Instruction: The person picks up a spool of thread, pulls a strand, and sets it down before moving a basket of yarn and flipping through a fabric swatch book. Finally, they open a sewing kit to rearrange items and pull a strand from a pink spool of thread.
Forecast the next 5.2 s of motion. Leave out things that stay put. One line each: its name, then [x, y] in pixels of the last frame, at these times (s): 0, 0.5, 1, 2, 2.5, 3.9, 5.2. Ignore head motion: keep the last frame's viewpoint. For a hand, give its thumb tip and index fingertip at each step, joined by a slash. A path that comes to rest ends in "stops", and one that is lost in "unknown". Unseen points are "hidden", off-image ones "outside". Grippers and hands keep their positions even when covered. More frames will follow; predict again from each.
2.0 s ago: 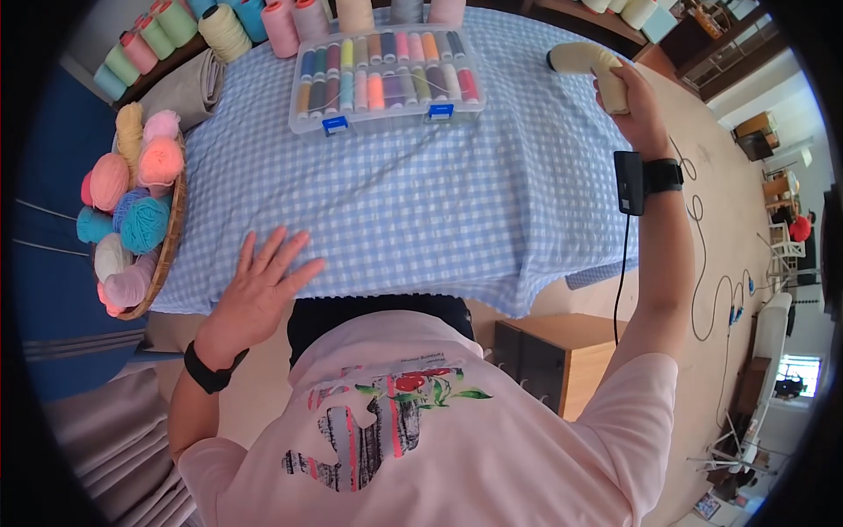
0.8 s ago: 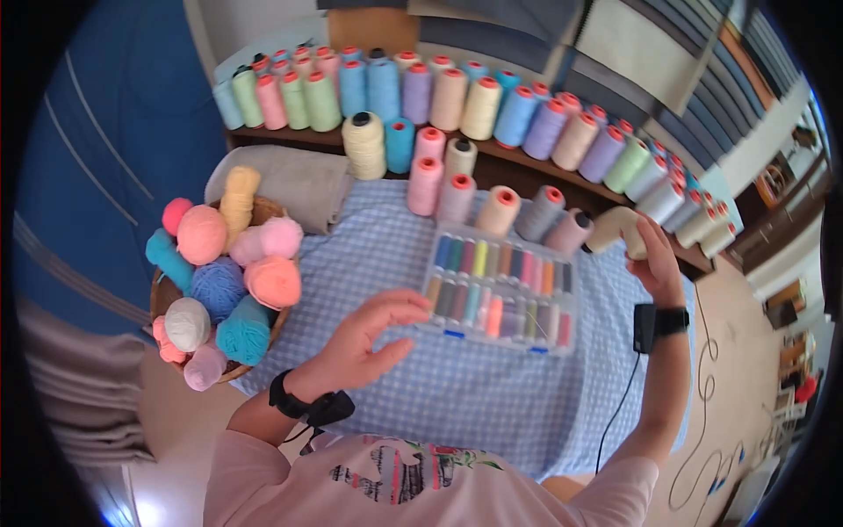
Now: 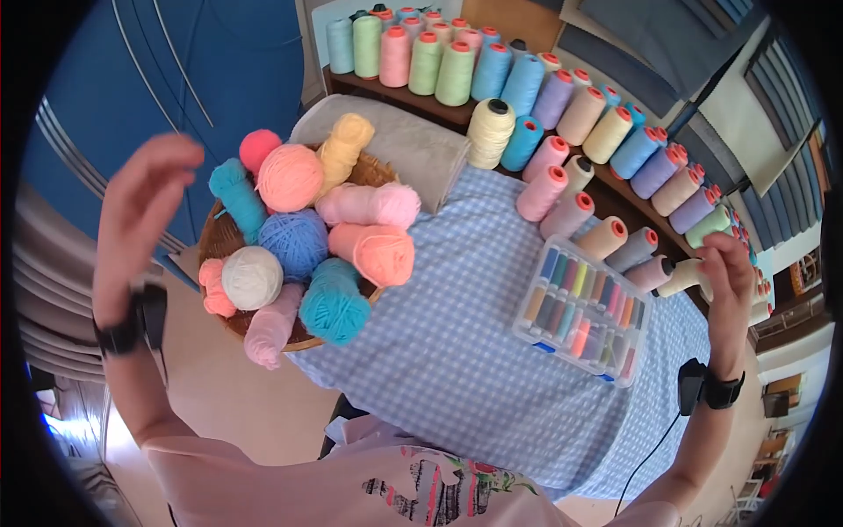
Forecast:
gray fabric swatch book: [389, 148] [389, 148] [377, 139] [382, 139] [385, 126] [385, 118] [393, 124]
cream thread spool with black core: [490, 133] [490, 133] [490, 133] [490, 133] [490, 133] [490, 133] [501, 161]
left hand: [178, 184]/[191, 157] [234, 150]/[241, 143] [297, 138]/[313, 110] [317, 126]/[328, 125] [308, 89]/[318, 92] [294, 138]/[305, 128] [317, 119]/[325, 102]
right hand: [708, 253]/[705, 240] [456, 194]/[471, 187] [425, 164]/[436, 175] [417, 151]/[427, 152] [421, 155]/[441, 136] [471, 173]/[473, 163] [508, 158]/[510, 120]

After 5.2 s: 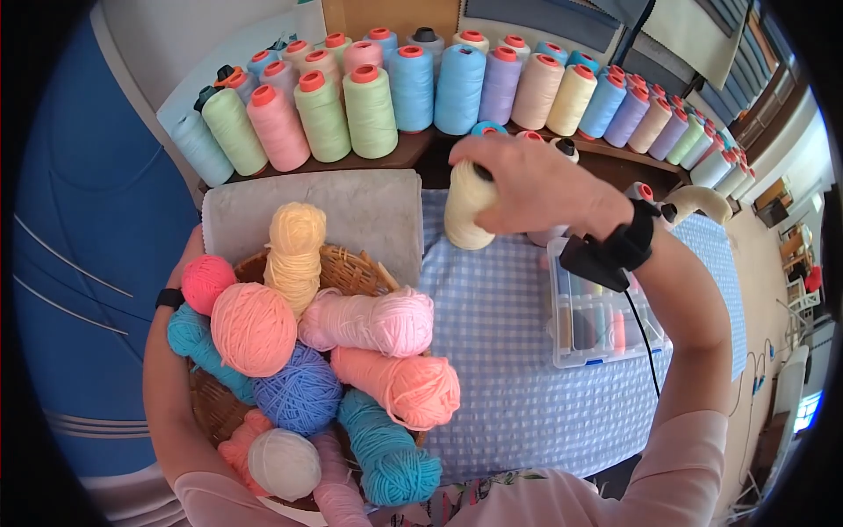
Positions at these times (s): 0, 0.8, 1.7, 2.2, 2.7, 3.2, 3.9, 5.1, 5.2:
gray fabric swatch book: [316, 217] [310, 214] [310, 214] [310, 214] [304, 204] [450, 113] [773, 256] [723, 302] [720, 302]
cream thread spool with black core: [470, 204] [454, 183] stops
wicker basket of yarn: [306, 375] [306, 375] [310, 385] [306, 371] [300, 369] [295, 363] [289, 361] [307, 315] [307, 315]
left hand: [229, 250]/[224, 222] [191, 284]/[192, 259] [287, 498]/[273, 460] [302, 493]/[290, 451] [303, 490]/[292, 447] [298, 482]/[292, 443] [276, 463]/[286, 441] [371, 435]/[341, 410] [428, 462]/[409, 437]
right hand: [488, 210]/[464, 155] [466, 187]/[451, 125] [391, 260]/[394, 251] [367, 243]/[395, 217] [359, 238]/[369, 204] [587, 147]/[587, 92] [790, 329]/[780, 300] [735, 339]/[726, 331] [735, 336]/[725, 326]

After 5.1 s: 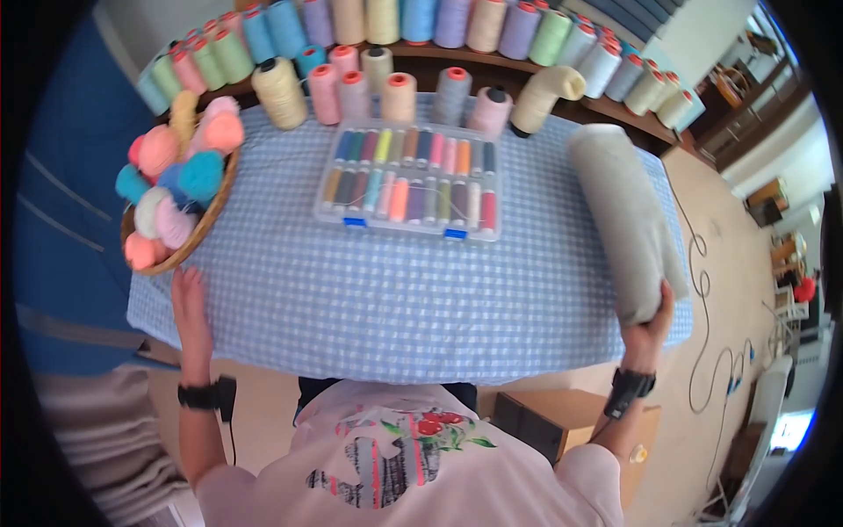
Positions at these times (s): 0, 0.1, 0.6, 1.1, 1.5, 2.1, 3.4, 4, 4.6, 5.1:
gray fabric swatch book: [627, 217] [621, 214] [609, 205] stops
clear plastic sewing kit: [410, 180] [410, 180] [410, 180] [410, 180] [410, 180] [358, 176] [323, 174] stops
gray thread spool: [452, 96] [452, 96] [452, 96] [452, 96] [452, 96] [452, 96] [452, 96] [426, 89] [424, 80] [424, 80]
pale pink thread spool with black core: [490, 113] [490, 113] [490, 113] [490, 113] [490, 113] [490, 113] [490, 113] [490, 113] [481, 115] [432, 117]
left hand: [195, 287]/[186, 267] [226, 321]/[210, 285] [194, 343]/[178, 317] [152, 335]/[142, 329] [252, 261]/[256, 223] [261, 212]/[278, 181] [290, 220]/[284, 176] [287, 225]/[288, 195] [289, 223]/[292, 204] [285, 223]/[290, 202]
right hand: [664, 280]/[651, 270] [660, 273]/[648, 262] [640, 310]/[629, 294] [657, 326]/[669, 316] [515, 261]/[527, 218] [440, 207]/[441, 193] [386, 93]/[387, 64] [440, 87]/[428, 66] [465, 95]/[454, 54] [438, 121]/[424, 90]

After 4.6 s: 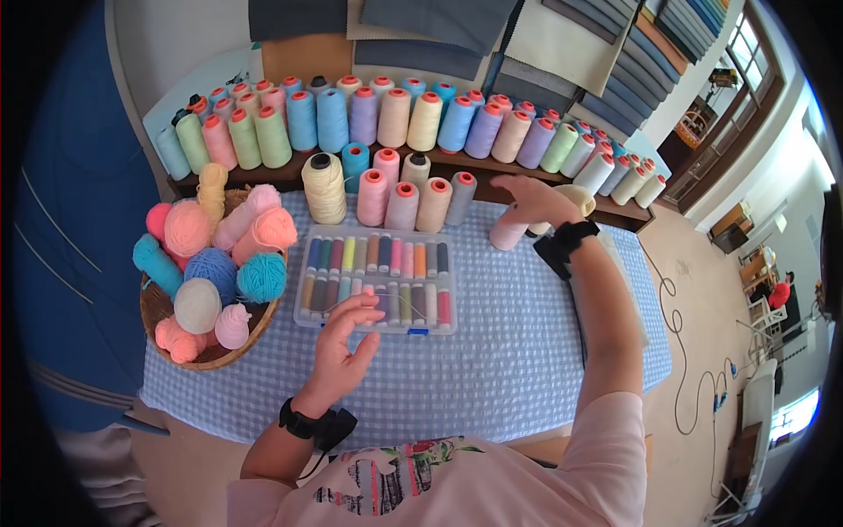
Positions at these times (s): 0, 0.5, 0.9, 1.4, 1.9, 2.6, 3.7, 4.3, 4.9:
gray fabric swatch book: [630, 306] [630, 306] [630, 306] [630, 306] [628, 315] [655, 322] [613, 345] [613, 347] [630, 343]
pale pink thread spool with black core: [510, 227] [469, 227] stops
left hand: [375, 335]/[380, 319] [373, 335]/[380, 319] [371, 337]/[378, 321] [368, 334]/[377, 320] [461, 379]/[476, 367] [606, 319]/[602, 324] [552, 361]/[547, 305] [521, 375]/[534, 343] [515, 376]/[525, 344]
right hand: [503, 214]/[493, 173] [478, 234]/[466, 206] [528, 256]/[519, 220] [643, 324]/[655, 312] [641, 330]/[630, 329] [636, 355]/[654, 327] [596, 407]/[603, 383] [626, 389]/[627, 370] [659, 365]/[660, 354]

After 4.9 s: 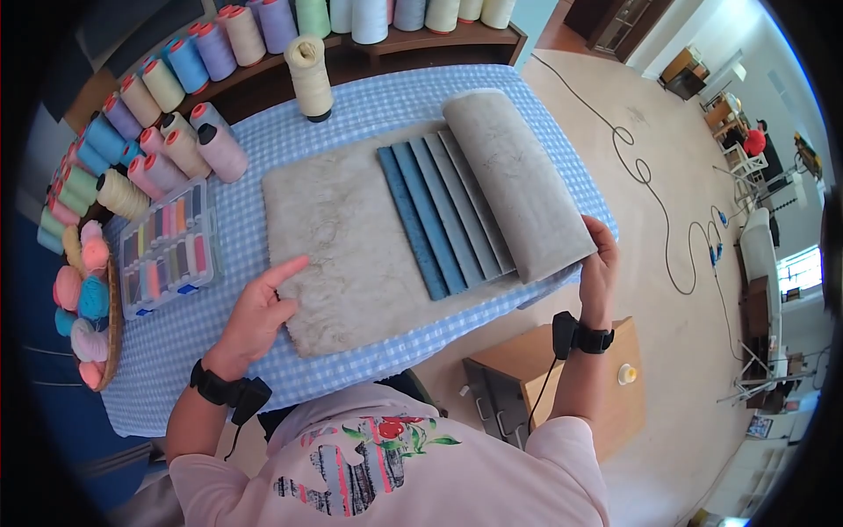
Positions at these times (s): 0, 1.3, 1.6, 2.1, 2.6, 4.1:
gray fabric swatch book: [428, 221] [289, 302] [245, 302] [261, 302] [295, 284] [352, 243]
left hand: [297, 309]/[308, 261] [87, 337]/[89, 326] [105, 391]/[106, 385] [162, 388]/[166, 382] stops
right hand: [580, 236]/[579, 218] [421, 321]/[424, 283] [352, 310]/[366, 270] [279, 352]/[263, 342] [398, 261]/[372, 228] [535, 232]/[547, 200]

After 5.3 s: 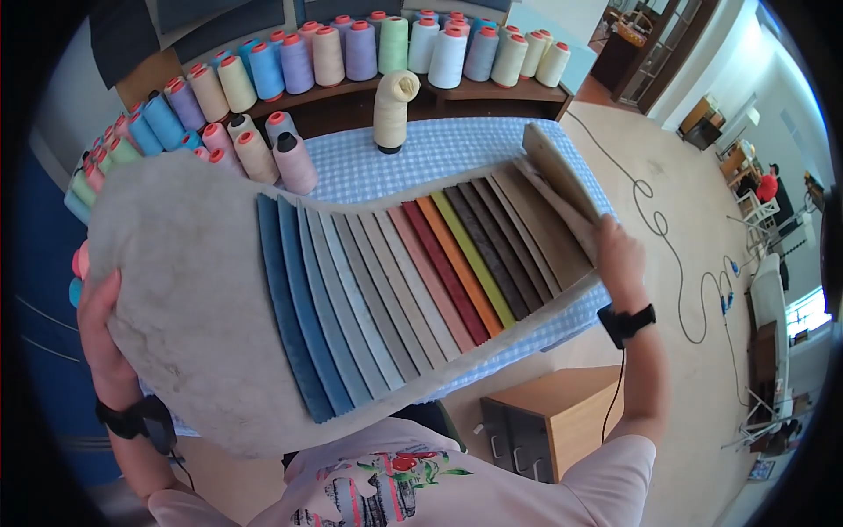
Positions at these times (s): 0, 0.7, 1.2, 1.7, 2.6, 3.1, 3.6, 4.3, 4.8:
gray fabric swatch book: [369, 290] [374, 312] [368, 300] [381, 295] [425, 284] [441, 275] [439, 277] [442, 273] [450, 263]
left hand: [109, 273]/[123, 234] [73, 342]/[79, 324] [105, 368]/[96, 355] [188, 366]/[183, 340] [277, 398]/[284, 368] [280, 395]/[283, 366] [282, 399]/[286, 371] [579, 290]/[586, 240] [551, 263]/[558, 264]
right hand: [601, 235]/[607, 229] [624, 225]/[618, 234] [554, 289]/[565, 260] [570, 282]/[579, 256] [550, 272]/[556, 261] [594, 254]/[590, 253] [595, 260]/[595, 251] [596, 260]/[593, 259] [581, 296]/[584, 279]

